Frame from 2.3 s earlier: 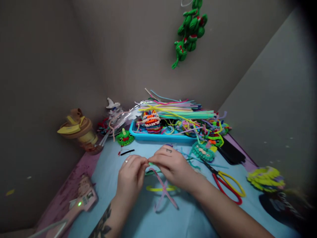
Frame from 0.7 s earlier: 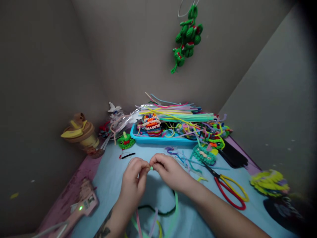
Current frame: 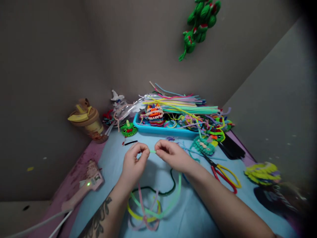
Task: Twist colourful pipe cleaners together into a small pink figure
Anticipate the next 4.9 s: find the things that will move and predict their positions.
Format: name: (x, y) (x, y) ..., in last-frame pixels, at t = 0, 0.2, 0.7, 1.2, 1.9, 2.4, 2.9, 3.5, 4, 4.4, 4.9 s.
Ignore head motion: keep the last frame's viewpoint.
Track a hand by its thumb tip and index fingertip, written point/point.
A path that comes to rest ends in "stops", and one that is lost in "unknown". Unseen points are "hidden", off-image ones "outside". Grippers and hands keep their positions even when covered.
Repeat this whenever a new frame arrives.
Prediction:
light green pipe cleaner: (140, 206) (140, 208) (144, 214) (144, 212) (144, 213) (143, 208) (144, 212) (143, 215) (145, 217) (142, 205) (145, 215)
light green pipe cleaner: (176, 198) (174, 198) (174, 200) (179, 200) (178, 201) (179, 200) (178, 200) (178, 200) (176, 200) (172, 194) (181, 191)
right hand: (156, 151)/(156, 153) (158, 149)/(158, 152) (156, 153)/(156, 156) (154, 154)/(157, 156) (154, 156)/(155, 157) (154, 155)/(157, 156) (152, 153)/(156, 155) (150, 155)/(156, 157) (151, 153)/(153, 156) (152, 151)/(150, 154) (154, 147)/(157, 153)

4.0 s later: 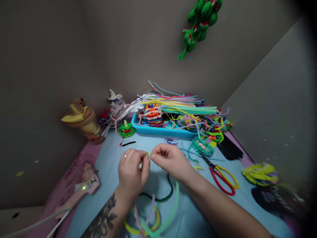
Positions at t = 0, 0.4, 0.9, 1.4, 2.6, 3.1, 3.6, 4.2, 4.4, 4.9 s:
light green pipe cleaner: (144, 225) (141, 212) (144, 223) (145, 214) (141, 203) (131, 158) (128, 152) (122, 142) (125, 154) (144, 162)
light green pipe cleaner: (176, 206) (172, 200) (182, 197) (173, 198) (193, 191) (191, 145) (264, 138) (167, 201) stops
left hand: (145, 156)/(147, 160) (147, 154)/(150, 158) (148, 156)/(151, 159) (150, 156)/(152, 158) (141, 151)/(141, 156) (113, 137)/(108, 142) unknown
right hand: (150, 156)/(152, 158) (151, 154)/(150, 156) (153, 150)/(157, 156) (156, 148)/(156, 154) (173, 140)/(171, 144) (215, 116)/(219, 122) (293, 117)/(301, 134) (155, 152)/(149, 136) (143, 162)/(136, 160) (188, 175)/(187, 179)

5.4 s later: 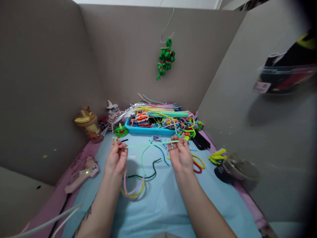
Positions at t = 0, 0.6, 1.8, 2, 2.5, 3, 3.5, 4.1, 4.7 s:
light green pipe cleaner: (146, 145) (146, 152) (107, 113) (126, 132) (142, 130) (146, 136) (145, 135) (147, 136) (148, 138)
left hand: (117, 140)/(116, 140) (118, 145)/(117, 145) (91, 141)/(87, 139) (90, 141)/(88, 138) (125, 121)/(123, 122) (143, 121)/(141, 123) (144, 125)/(144, 125) (145, 127)/(145, 127) (147, 127)/(144, 127)
right hand: (177, 140)/(180, 142) (178, 138)/(180, 143) (147, 149)/(144, 146) (149, 142)/(147, 142) (156, 118)/(158, 116) (152, 124)/(149, 121) (147, 128)/(144, 122) (149, 126)/(146, 127) (148, 127)/(147, 127)

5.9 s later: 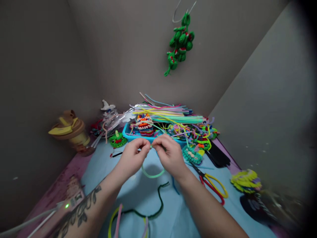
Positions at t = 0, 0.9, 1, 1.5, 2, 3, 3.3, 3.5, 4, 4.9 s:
light green pipe cleaner: (153, 177) (149, 175) (151, 174) (154, 168) (151, 163) (144, 153) (143, 150) (147, 182) (156, 176) (157, 174)
left hand: (150, 145)/(149, 153) (147, 145)/(148, 152) (149, 145)/(148, 151) (150, 148)/(152, 155) (150, 148)/(146, 154) (142, 147)/(139, 152) (143, 149)/(138, 153) (142, 148)/(142, 153) (157, 156)/(154, 161) (161, 159)/(156, 163)
right hand: (155, 143)/(152, 148) (151, 153)/(153, 150) (152, 152)/(153, 149) (152, 155)/(156, 153) (155, 150)/(148, 150) (144, 145)/(146, 149) (142, 145)/(146, 147) (147, 150)/(146, 152) (160, 158)/(158, 161) (161, 158)/(159, 162)

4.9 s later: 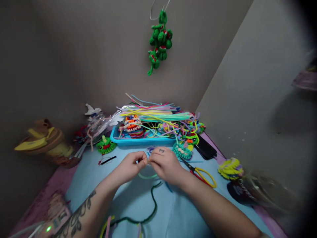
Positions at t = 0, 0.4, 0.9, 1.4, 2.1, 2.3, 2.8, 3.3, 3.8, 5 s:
light green pipe cleaner: (148, 177) (149, 162) (143, 186) (97, 164) (108, 150) (128, 136) (144, 137) (134, 138) (112, 128) (136, 123)
pink, lilac and yellow pipe cleaner frame: (120, 231) (120, 231) (120, 231) outside (155, 140) (163, 133) (150, 138) (140, 139) (124, 135) (143, 139)
dark green pipe cleaner: (143, 221) (143, 221) (143, 221) (143, 221) outside (123, 233) (123, 233) (123, 233) (139, 195) (151, 159)
left hand: (150, 161)/(145, 166) (127, 150)/(127, 145) (136, 171)/(135, 174) (89, 165)/(89, 168) (99, 153)/(98, 155) (124, 136)/(121, 139) (140, 132)/(139, 137) (129, 133)/(128, 127) (107, 129)/(106, 125) (128, 131)/(128, 129)
right hand: (151, 160)/(148, 165) (154, 150)/(156, 151) (148, 165)/(150, 165) outside (165, 150)/(167, 144) (170, 137)/(172, 134) (158, 143)/(159, 141) (152, 156)/(152, 143) (152, 174)/(150, 171) (153, 134)/(152, 137)

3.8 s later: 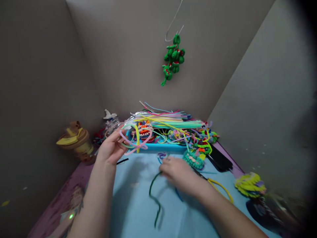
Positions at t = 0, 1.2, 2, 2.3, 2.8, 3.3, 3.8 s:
light green pipe cleaner: (130, 131) (150, 127) (162, 145) (150, 130) (164, 137) (167, 136) (164, 137)
pink, lilac and yellow pipe cleaner frame: (137, 138) (154, 144) (163, 151) (169, 148) (160, 156) (167, 145) (164, 138)
dark green pipe cleaner: (151, 195) (163, 163) stops
left hand: (126, 131)/(125, 128) (142, 134)/(142, 132) (157, 137)/(156, 138) (148, 130)/(145, 128) (163, 140)/(163, 141) (162, 142)/(163, 142) (162, 141)/(162, 145)
right hand: (163, 177)/(161, 175) (165, 138)/(164, 142) (175, 141)/(173, 145) (178, 143)/(177, 148) (169, 143)/(166, 147) (166, 144)/(165, 149) (165, 145)/(162, 143)

